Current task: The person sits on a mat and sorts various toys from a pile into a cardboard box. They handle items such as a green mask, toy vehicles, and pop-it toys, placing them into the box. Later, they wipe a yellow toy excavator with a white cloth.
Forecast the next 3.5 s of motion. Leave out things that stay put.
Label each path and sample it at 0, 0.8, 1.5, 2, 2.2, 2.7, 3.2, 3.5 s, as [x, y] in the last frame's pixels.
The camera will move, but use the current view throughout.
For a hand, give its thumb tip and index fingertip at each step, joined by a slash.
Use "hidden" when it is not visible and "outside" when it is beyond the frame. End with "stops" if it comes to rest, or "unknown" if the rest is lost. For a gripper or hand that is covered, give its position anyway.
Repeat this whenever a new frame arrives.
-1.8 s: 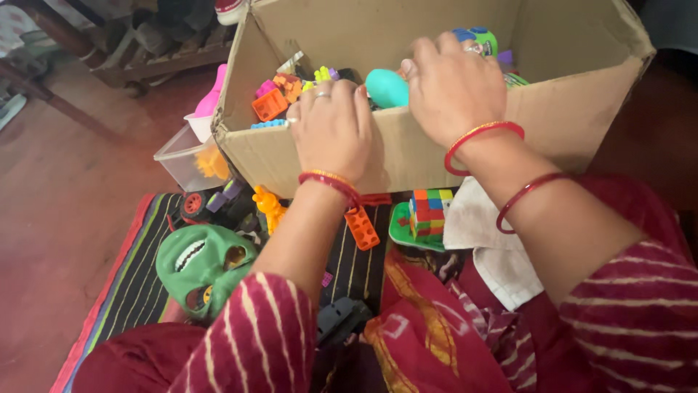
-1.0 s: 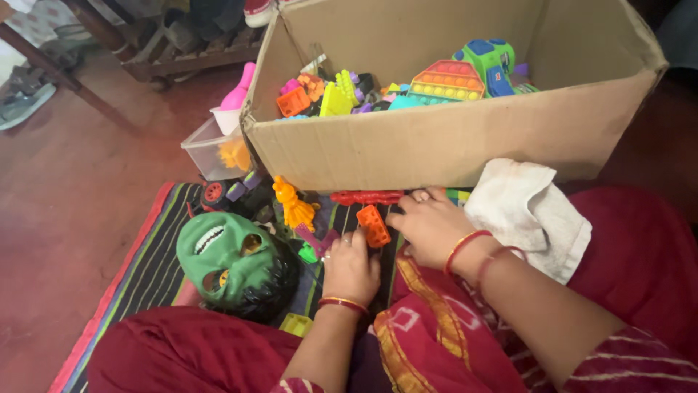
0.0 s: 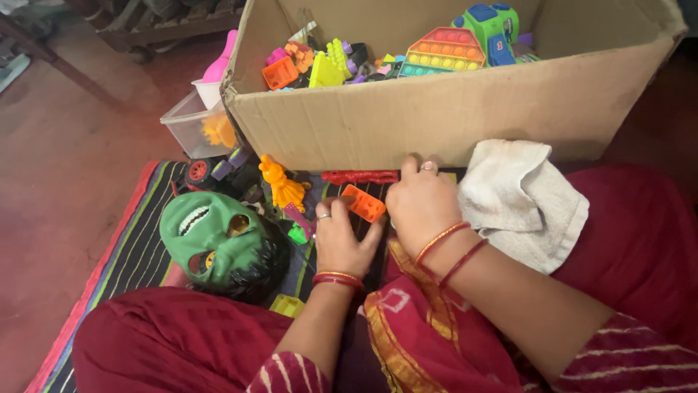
flat orange building brick: [363, 203] [373, 50] [367, 67] [364, 77] [364, 77] hidden hidden hidden
Rubik's cube: hidden [387, 181] [464, 69] [373, 36] [363, 49] [374, 54] stops
green handheld water game: [425, 204] [425, 204] [425, 204] [425, 204] [425, 204] [425, 204] [404, 206] [388, 199]
left hand: [381, 220]/[348, 199] [374, 44]/[344, 43] [493, 111]/[448, 21] [365, 49]/[351, 32] [352, 33]/[341, 24] [352, 211]/[336, 195] [375, 288]/[349, 245] [363, 268]/[343, 247]
right hand: [408, 203]/[411, 197] [386, 203]/[399, 162] [545, 22]/[455, 38] outside/[469, 18] outside/[463, 18] [380, 197]/[390, 187] [394, 237]/[393, 194] [389, 210]/[394, 194]

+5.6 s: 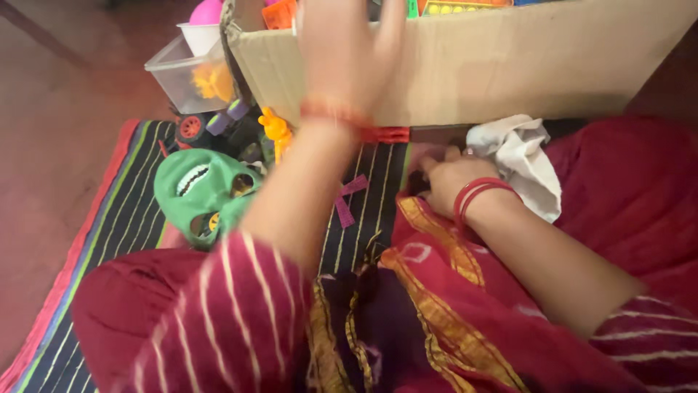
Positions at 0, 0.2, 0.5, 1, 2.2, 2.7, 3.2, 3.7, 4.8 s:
red action figure: [385, 134] [385, 134] [385, 134] [357, 137] outside hidden hidden hidden hidden
green toy with purple propeller: [348, 199] [325, 174] [318, 169] [327, 162] outside hidden hidden hidden hidden
green Hulk mask: [205, 194] [205, 194] [205, 194] [205, 194] [205, 194] [205, 194] [189, 195] [189, 185] [201, 177]
left hand: [396, 29]/[379, 35] [394, 199]/[383, 160] [376, 207]/[365, 171] [338, 179]/[338, 172] outside [270, 115]/[254, 117] [272, 198]/[262, 175] [283, 191]/[261, 161] [231, 164]/[177, 193]
right hand: [425, 196]/[428, 164] [421, 205]/[418, 183] [392, 161]/[401, 146] [384, 142]/[395, 139] outside outside outside [373, 28]/outside [272, 224]/[263, 170]

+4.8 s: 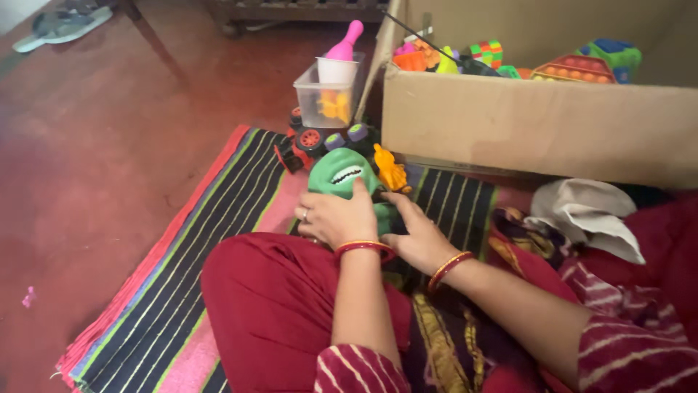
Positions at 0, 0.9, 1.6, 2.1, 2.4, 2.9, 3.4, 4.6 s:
green Hulk mask: [347, 186] [432, 143] [572, 61] outside [544, 14] [513, 55] [553, 44] [553, 44]
yellow toy excavator: hidden [380, 176] [449, 209] [465, 200] [469, 198] [478, 193] [477, 161] [534, 71]
orange bunny figure: [389, 169] [389, 169] [389, 169] [389, 169] [389, 169] [389, 169] [389, 169] [489, 200]
left hand: [361, 181]/[309, 196] [387, 160]/[381, 167] [397, 172]/[396, 183] [453, 214]/[425, 182] [462, 230]/[426, 185] [472, 210]/[432, 197] [430, 170]/[442, 174] [494, 208]/[469, 181]
right hand: [382, 240]/[382, 192] [425, 207]/[455, 164] [578, 103]/[539, 103] outside outside/[572, 28] [557, 17]/[556, 29] [469, 197]/[507, 124] [548, 83]/[557, 62]

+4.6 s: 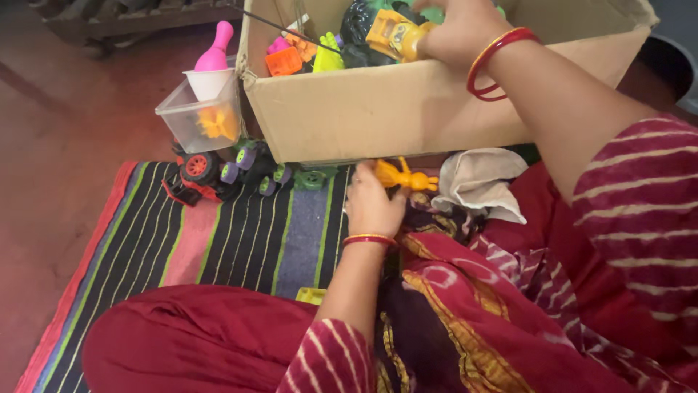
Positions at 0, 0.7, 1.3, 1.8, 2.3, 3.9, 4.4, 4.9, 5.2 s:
yellow toy excavator: [406, 38] [444, 40] stops
orange bunny figure: [404, 177] [351, 90] [356, 50] [354, 56] stops
dark green toy vehicle: [313, 178] [313, 178] [313, 178] [313, 178] [313, 177] hidden [529, 35] [573, 32] [573, 32]
purple monster truck with green wheels: [255, 171] [255, 171] [255, 171] [255, 171] [255, 171] [236, 208] [231, 215] [275, 191] [364, 109]
left hand: [405, 188]/[375, 165] [330, 104]/[289, 89] [329, 125]/[302, 104] [358, 228]/[304, 191] [333, 196]/[310, 168] [309, 187]/[271, 151] [285, 204]/[274, 188] [274, 191]/[272, 173] [320, 69]/[311, 40]
right hand: [424, 48]/[430, 22] [375, 122]/[368, 75] [367, 38]/[373, 30] [368, 44]/[379, 43] [373, 34]/[380, 31] unknown

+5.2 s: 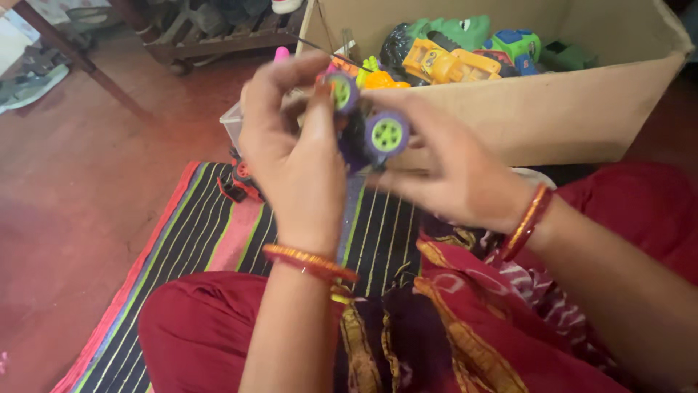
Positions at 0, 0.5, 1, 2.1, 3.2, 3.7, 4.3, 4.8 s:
purple monster truck with green wheels: [363, 120] outside hidden hidden hidden hidden [554, 43] [554, 43]
red toy tractor: [240, 181] [240, 181] [240, 181] [232, 183] [392, 35] outside outside [558, 22]
clear plastic container of small toys: [232, 123] [232, 123] [232, 123] [232, 123] [270, 141] [213, 153] [204, 127] [323, 194]
pink bowling pin: [281, 53] [281, 53] [281, 53] [281, 53] [255, 76] [207, 64] outside [314, 143]
white plastic cup: [250, 103] [250, 103] [250, 103] [250, 103] [266, 137] [205, 150] [185, 117] [316, 191]
left hand: [326, 89]/[319, 68] [459, 46]/[449, 24] [321, 137]/[296, 119] [208, 182]/[205, 218] [288, 181]/[280, 174] [248, 188]/[235, 186] [251, 180]/[228, 180] [376, 230]/[378, 215]
right hand: [369, 188]/[361, 92] [561, 20]/outside [428, 87]/[435, 70] [227, 206]/[218, 174] [411, 70]/outside outside [565, 4]/outside [404, 154]/[404, 138]

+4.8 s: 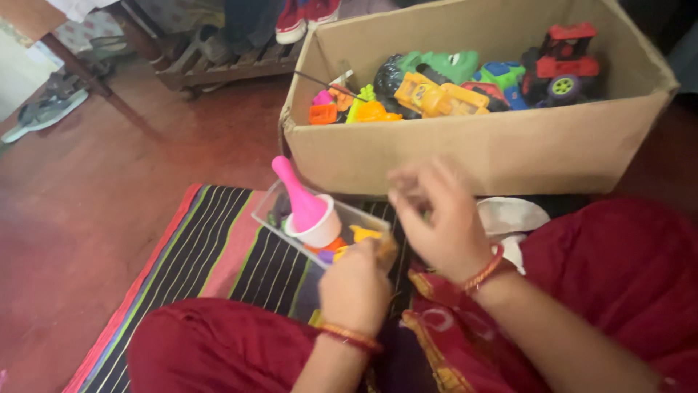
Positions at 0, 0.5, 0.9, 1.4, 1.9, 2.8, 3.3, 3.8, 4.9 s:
clear plastic container of small toys: [322, 227] [338, 242] [381, 252] [358, 249] [355, 240] stops
pink bowling pin: [300, 196] [312, 207] [343, 216] [342, 221] [396, 222] [394, 222] [523, 27] [480, 54] [480, 54]
white plastic cup: [315, 224] [338, 227] [356, 243] [359, 242] [377, 244] [372, 237] [368, 227] [366, 228] [369, 235]
left hand: [372, 264]/[375, 249] [352, 243]/[341, 209] [367, 256]/[313, 208] [372, 259]/[334, 233] [375, 269]/[357, 229] [351, 234]/[347, 215] [348, 229]/[340, 208] [348, 229]/[341, 210] [352, 237]/[346, 214]
right hand: [396, 197]/[396, 182] [385, 268]/[399, 261] [423, 242]/[437, 247] [368, 281]/[373, 225] [380, 240]/[400, 212] [407, 224]/[417, 198] [535, 55]/[534, 42] [516, 71]/[519, 23] [381, 274]/[366, 255]

